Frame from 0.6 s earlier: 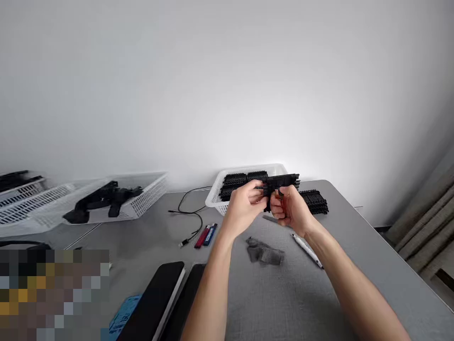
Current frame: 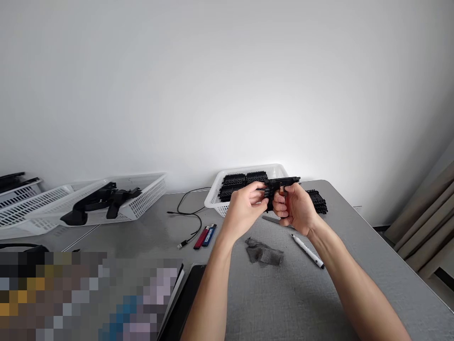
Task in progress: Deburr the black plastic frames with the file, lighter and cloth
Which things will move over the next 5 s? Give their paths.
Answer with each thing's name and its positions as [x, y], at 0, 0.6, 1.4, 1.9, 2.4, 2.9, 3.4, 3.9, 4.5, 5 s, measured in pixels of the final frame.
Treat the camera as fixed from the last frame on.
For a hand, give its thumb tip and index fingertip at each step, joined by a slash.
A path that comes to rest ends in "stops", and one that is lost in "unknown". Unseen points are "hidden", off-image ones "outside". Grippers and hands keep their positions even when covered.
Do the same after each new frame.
black plastic frame: [279, 187] [270, 184] [270, 181] [271, 186] [271, 183] [284, 185] [285, 186] [273, 186] [278, 184] [284, 187]
orange lighter: [285, 199] [288, 193] [305, 182] [303, 181] [292, 195] [272, 208] [277, 206] [292, 196] [276, 207] [275, 208]
left hand: [270, 200]/[271, 190] [263, 194]/[260, 184] [260, 186]/[262, 180] [257, 193]/[251, 189] [261, 192]/[250, 190] [266, 195]/[261, 194] [267, 196]/[262, 195] [259, 194]/[250, 193] [263, 194]/[257, 193] [266, 197]/[263, 196]
right hand: [283, 190]/[284, 200] [287, 178]/[287, 194] [286, 180]/[297, 189] [287, 181]/[293, 186] [290, 184]/[292, 199] [272, 200]/[274, 210] [276, 197]/[278, 206] [293, 186]/[294, 195] [273, 194]/[276, 208] [273, 200]/[275, 209]

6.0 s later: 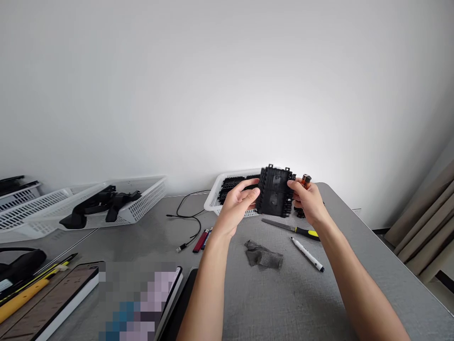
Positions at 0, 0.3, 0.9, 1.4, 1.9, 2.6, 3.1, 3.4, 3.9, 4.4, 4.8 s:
black plastic frame: [275, 191] [277, 198] [273, 190] [275, 191] [274, 193] [267, 184] [276, 182] [276, 183] [271, 177] [282, 183] [283, 182]
orange lighter: [304, 184] [302, 186] [278, 206] [279, 206] [286, 201] [292, 199] [310, 181] [310, 181] [280, 201] [273, 210] [272, 209]
left hand: [262, 191]/[260, 183] [266, 197]/[262, 183] [265, 197]/[264, 187] [269, 200]/[269, 188] [266, 199]/[265, 188] [255, 193]/[248, 185] [253, 184]/[259, 183] [263, 193]/[260, 182] [261, 194]/[253, 178] [265, 199]/[261, 181] [264, 198]/[259, 181]
right hand: [287, 183]/[298, 191] [285, 185]/[286, 191] [273, 196]/[276, 207] [275, 198]/[278, 207] [284, 190]/[284, 199] [291, 176]/[288, 194] [293, 180]/[305, 185] [294, 179]/[305, 186] [279, 192]/[281, 205] [273, 200]/[276, 210] [272, 199]/[275, 210]

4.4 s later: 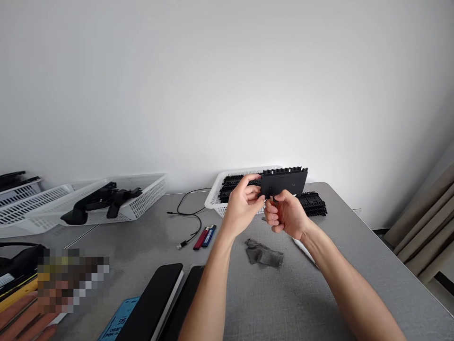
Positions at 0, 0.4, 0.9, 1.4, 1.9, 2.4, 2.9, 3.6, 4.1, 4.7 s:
black plastic frame: [284, 182] [284, 181] [271, 177] [273, 178] [265, 175] [264, 178] [254, 176] [263, 179] [267, 189] [273, 189]
orange lighter: [275, 208] [274, 208] [293, 197] [290, 198] [304, 184] [300, 184] [270, 233] [274, 238] stops
left hand: [267, 198]/[263, 180] [266, 197]/[261, 180] [258, 192]/[251, 179] [259, 194]/[253, 179] [257, 187]/[247, 179] [255, 185]/[246, 181] [252, 183]/[241, 180] [254, 186]/[245, 180] [255, 191]/[254, 177] [261, 191]/[258, 191]
right hand: [274, 199]/[277, 209] [273, 198]/[276, 209] [290, 186]/[294, 199] [287, 190]/[291, 201] [289, 180]/[296, 186] [287, 182]/[290, 185] [270, 240]/[270, 233] [290, 178]/[282, 185] [286, 184]/[287, 173] [290, 183]/[299, 173]

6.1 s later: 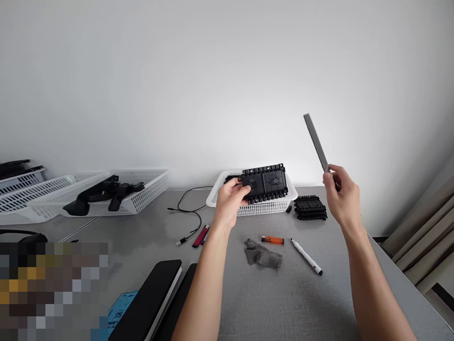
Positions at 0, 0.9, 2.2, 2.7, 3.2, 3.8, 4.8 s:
black plastic frame: [264, 183] [273, 188] [273, 190] [271, 189] [271, 189] [265, 189] [271, 190]
metal file with yellow-black handle: [325, 168] [284, 192] [296, 185] [294, 185] [296, 184] [300, 184] [294, 186]
left hand: [253, 187]/[249, 184] [265, 188]/[261, 184] [262, 188]/[255, 187] [260, 188]/[253, 186] [259, 188]/[252, 185] [255, 188]/[248, 186] [260, 189]/[253, 188]
right hand: [325, 175]/[322, 169] [285, 191]/[298, 204] [294, 184]/[314, 195] [294, 184]/[315, 195] [297, 183]/[318, 195] [300, 183]/[319, 195] [292, 186]/[312, 197]

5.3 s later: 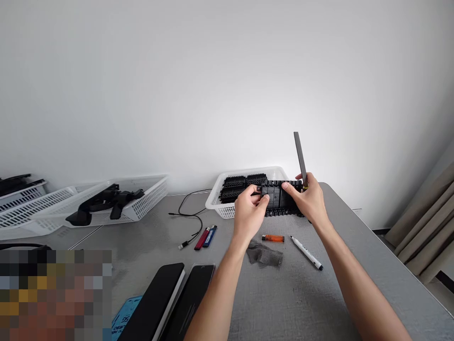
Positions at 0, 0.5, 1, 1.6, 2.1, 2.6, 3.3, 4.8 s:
black plastic frame: [281, 198] [275, 197] [285, 212] [271, 200] [266, 198] [265, 197] [259, 194] [259, 196]
metal file with yellow-black handle: [304, 175] [304, 178] [307, 181] [301, 186] [297, 185] [275, 200] [286, 190] [291, 185]
left hand: [269, 195]/[266, 196] [265, 196]/[260, 192] [275, 210]/[279, 210] [267, 202]/[267, 187] [263, 193]/[260, 188] [263, 192]/[257, 184] [259, 192]/[252, 188] [255, 191]/[246, 186]
right hand: [286, 183]/[297, 182] [288, 183]/[292, 185] [287, 193]/[292, 192] [284, 189]/[287, 195] [287, 185]/[289, 196] [272, 196]/[286, 216] [283, 190]/[292, 210] [289, 185]/[297, 203]

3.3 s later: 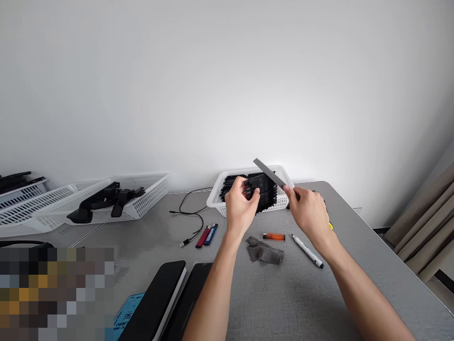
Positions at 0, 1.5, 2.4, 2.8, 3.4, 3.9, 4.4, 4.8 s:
black plastic frame: [260, 192] [260, 195] [275, 195] [270, 191] [267, 190] [265, 190] [270, 190] [270, 191]
metal file with yellow-black handle: [287, 189] [292, 184] [305, 178] [286, 188] [290, 185] [299, 181] [277, 195] [278, 195]
left hand: [260, 190]/[253, 186] [256, 189]/[247, 184] [268, 193]/[266, 189] [261, 190]/[259, 186] [258, 189]/[255, 187] [258, 190]/[254, 188] [262, 190]/[259, 186] [261, 190]/[259, 188]
right hand: [284, 188]/[293, 209] [290, 183]/[298, 201] [291, 182]/[293, 183] [285, 186]/[292, 175] [290, 182]/[298, 172] [298, 177]/[305, 170] [276, 193]/[292, 174] [278, 192]/[293, 172]

